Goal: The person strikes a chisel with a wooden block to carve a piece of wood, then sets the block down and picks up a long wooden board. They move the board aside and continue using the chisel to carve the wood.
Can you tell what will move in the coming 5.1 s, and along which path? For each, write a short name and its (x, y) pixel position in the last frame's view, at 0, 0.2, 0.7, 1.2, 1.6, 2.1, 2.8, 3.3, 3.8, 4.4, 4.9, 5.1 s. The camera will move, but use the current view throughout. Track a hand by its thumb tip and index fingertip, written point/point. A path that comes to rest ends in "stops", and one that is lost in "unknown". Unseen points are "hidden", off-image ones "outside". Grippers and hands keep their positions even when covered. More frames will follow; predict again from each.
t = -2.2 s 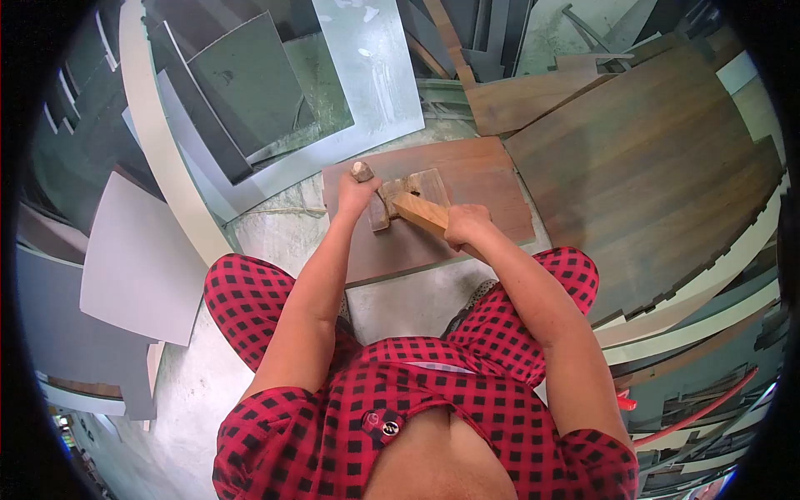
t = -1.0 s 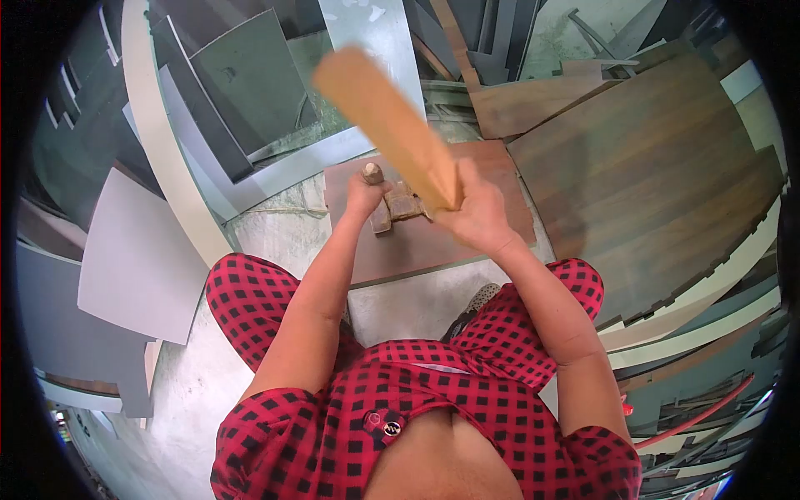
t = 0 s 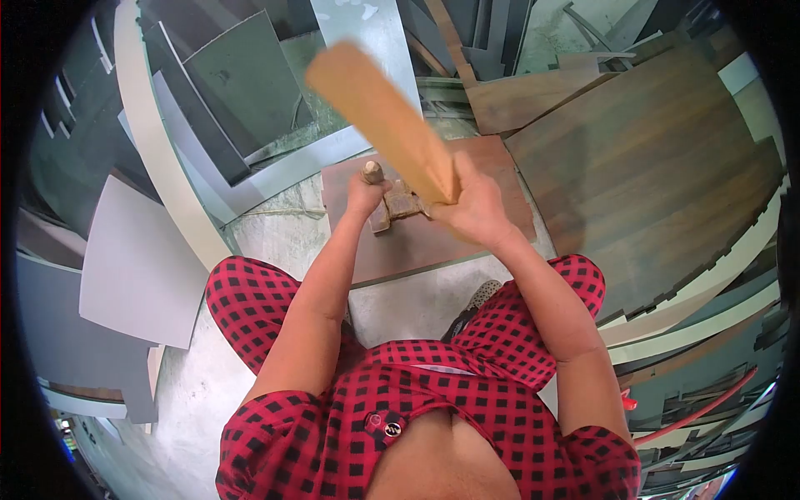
long light wooden block: (388, 127) (401, 170) (417, 186) (511, 110) (432, 131) (410, 155) (393, 134) (436, 166) (454, 148) (429, 111) (433, 103) (414, 180)
wooden-handled chisel: (375, 179) (370, 180) (372, 181) (370, 179) (374, 178) (372, 179) (377, 177) (349, 187) (379, 172) (376, 175) stops
left hand: (389, 183)/(383, 178) (390, 181)/(382, 176) (389, 183)/(383, 177) (385, 186)/(379, 182) (387, 184)/(381, 180) (388, 187)/(381, 180) (389, 185)/(386, 179) (366, 186)/(361, 179) (394, 179)/(384, 172) stops
right hand: (434, 201)/(449, 169) (443, 218)/(452, 190) (444, 224)/(450, 197) (503, 163)/(503, 126) (439, 205)/(448, 160) (435, 224)/(443, 186) (433, 211)/(450, 176) (445, 209)/(451, 188) (460, 195)/(467, 177) (454, 191)/(471, 156) (439, 194)/(454, 158) (447, 221)/(454, 192)

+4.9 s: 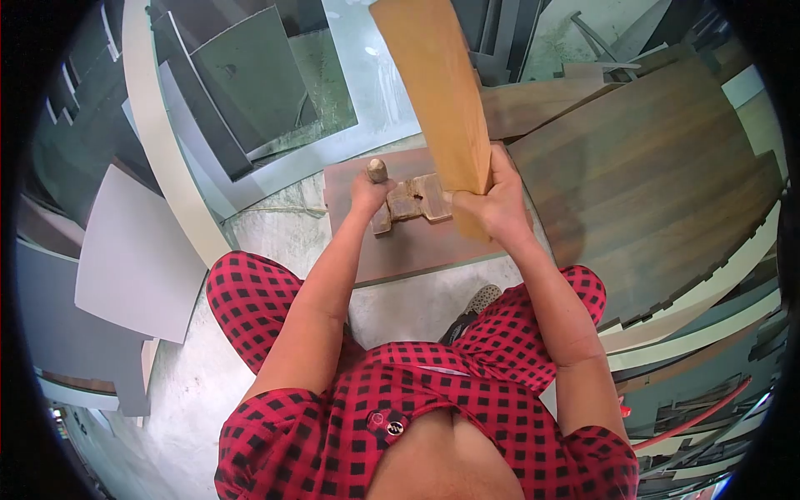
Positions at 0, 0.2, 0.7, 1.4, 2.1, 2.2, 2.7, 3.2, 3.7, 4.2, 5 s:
long light wooden block: (444, 106) (419, 182) (408, 175) (403, 179) (416, 189) (417, 188) (405, 177) (399, 155) (448, 197) (459, 219) (459, 218)
wooden-handled chisel: (379, 176) (377, 178) (374, 180) (375, 181) (376, 182) (376, 181) (374, 180) (380, 178) (353, 190) (398, 183) (362, 183)
left hand: (391, 185)/(382, 178) (396, 184)/(387, 175) (395, 183)/(389, 173) (396, 179)/(391, 167) (397, 185)/(390, 175) (398, 188)/(391, 177) (397, 183)/(389, 176) (394, 186)/(387, 180) (365, 190)/(362, 181) (413, 191)/(399, 185) (376, 178)/(364, 173)
right hand: (446, 197)/(462, 162) (450, 224)/(458, 196) (450, 222)/(455, 194) (449, 234)/(460, 205) (444, 232)/(455, 206) (443, 234)/(454, 207) (442, 220)/(456, 194) (439, 211)/(456, 183) (460, 224)/(472, 201) (476, 250)/(481, 235) (481, 251)/(483, 236)

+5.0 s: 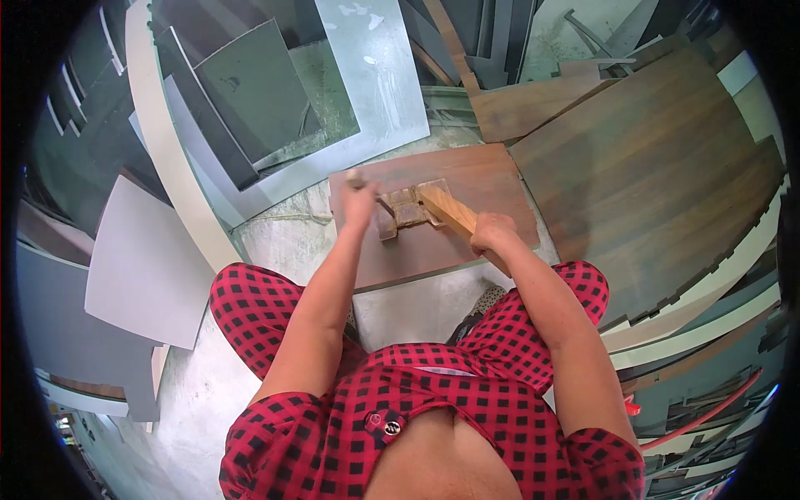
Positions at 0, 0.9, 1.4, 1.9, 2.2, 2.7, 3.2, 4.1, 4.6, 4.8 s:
long light wooden block: (460, 220) (461, 220) (458, 206) (455, 190) (402, 114) (398, 96) (374, 113) (405, 174) (397, 164) (414, 176)
wooden-handled chisel: (365, 189) (365, 186) (365, 183) (369, 181) stops
left hand: (378, 183)/(367, 179) (373, 179)/(364, 180) (373, 172)/(361, 175) (383, 175)/(370, 176) (386, 175)/(371, 173) (388, 173)/(375, 170) (387, 172)/(379, 168) (390, 175)/(380, 169) (392, 173)/(381, 170) (385, 177)/(376, 175)

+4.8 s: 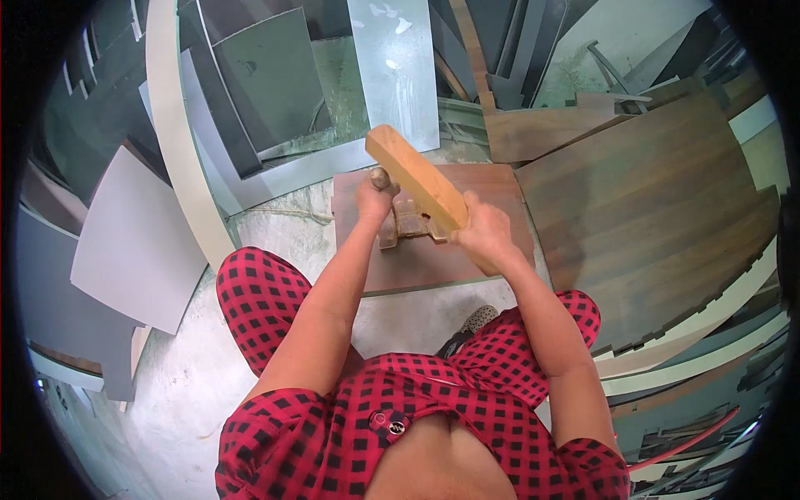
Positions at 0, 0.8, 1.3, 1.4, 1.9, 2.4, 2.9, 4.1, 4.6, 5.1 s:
long light wooden block: (428, 191) (470, 231) (470, 231) (469, 229) (426, 178) (432, 138) (466, 115) (426, 182) (473, 227) (474, 233)
wooden-handled chisel: (381, 184) (370, 184) (378, 188) (379, 187) (388, 183) (395, 179) (399, 180) (391, 185) (362, 189) (382, 184)
left hand: (393, 186)/(385, 183) (381, 177)/(371, 178) (390, 182)/(379, 189) (393, 185)/(381, 187) (406, 182)/(392, 176) (408, 183)/(397, 176) (412, 183)/(400, 175) (410, 185)/(400, 178) (374, 181)/(367, 183) (395, 186)/(383, 180)
right hand: (455, 237)/(466, 209) (485, 264)/(489, 248) (487, 263)/(489, 252) (487, 260)/(491, 247) (462, 227)/(478, 202) (460, 213)/(482, 186) (465, 206)/(493, 179) (454, 230)/(474, 204) (480, 247)/(490, 228) (484, 260)/(491, 248)

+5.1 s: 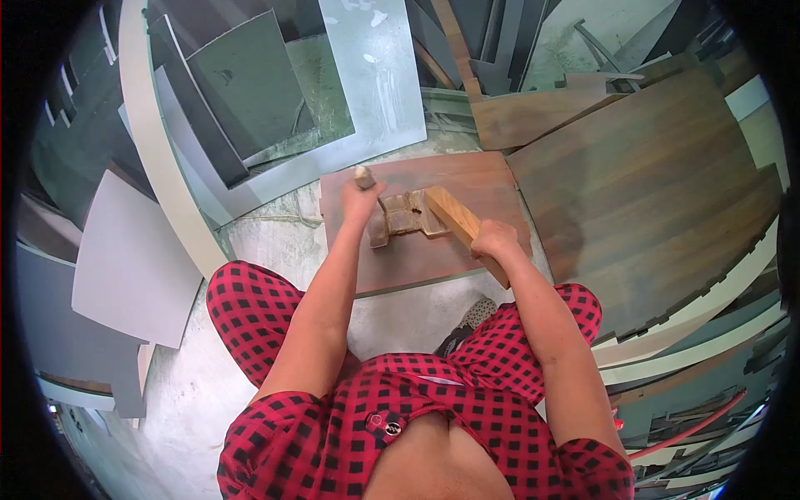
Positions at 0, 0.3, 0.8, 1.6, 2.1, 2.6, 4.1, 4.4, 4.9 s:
long light wooden block: (465, 227) (461, 214) (414, 171) (430, 167) (437, 194) (471, 226) (435, 143) (434, 183) (417, 187)
wooden-handled chisel: (368, 184) (381, 180) (378, 177) (378, 176) (373, 179) (351, 185) (380, 175) (376, 174) (374, 180)
left hand: (381, 185)/(369, 179) (397, 187)/(386, 180) (394, 180)/(384, 177) (392, 183)/(384, 179) (389, 185)/(381, 182) (360, 181)/(357, 176) (394, 183)/(386, 176) (389, 182)/(382, 176) (391, 176)/(382, 169)
right hand: (477, 256)/(484, 242) (479, 249)/(486, 231) (449, 224)/(466, 196) (456, 224)/(469, 202) (453, 231)/(466, 205) (483, 250)/(489, 239) (452, 212)/(471, 183) (454, 225)/(468, 195) (452, 232)/(460, 202)

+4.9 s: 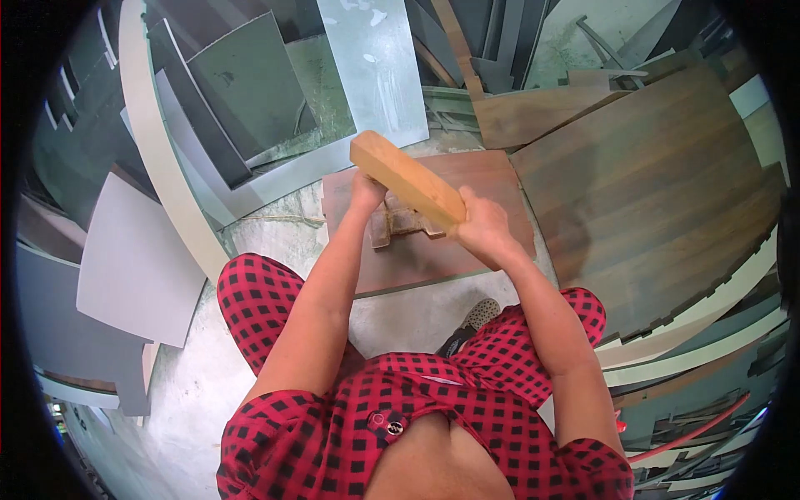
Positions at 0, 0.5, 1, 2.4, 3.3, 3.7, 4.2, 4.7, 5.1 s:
long light wooden block: (416, 187) (472, 233) (470, 231) (417, 185) (464, 237) stops
wooden-handled chisel: (375, 180) (364, 183) (369, 187) (382, 192) (352, 202) (372, 197) (348, 206) (414, 217) (364, 194)
left hand: (392, 176)/(383, 170) (378, 183)/(372, 178) (383, 193)/(378, 187) (396, 201)/(389, 196) (366, 198)/(360, 192) (392, 202)/(380, 199) (358, 198)/(353, 199) (422, 229)/(418, 214) (378, 192)/(372, 188)
right hand: (452, 233)/(460, 202) (483, 256)/(492, 238) (490, 262)/(489, 238) (460, 238)/(468, 207) (486, 264)/(488, 248) (486, 266)/(488, 251) (485, 266)/(486, 253) (482, 267)/(484, 252) (480, 268)/(480, 251)

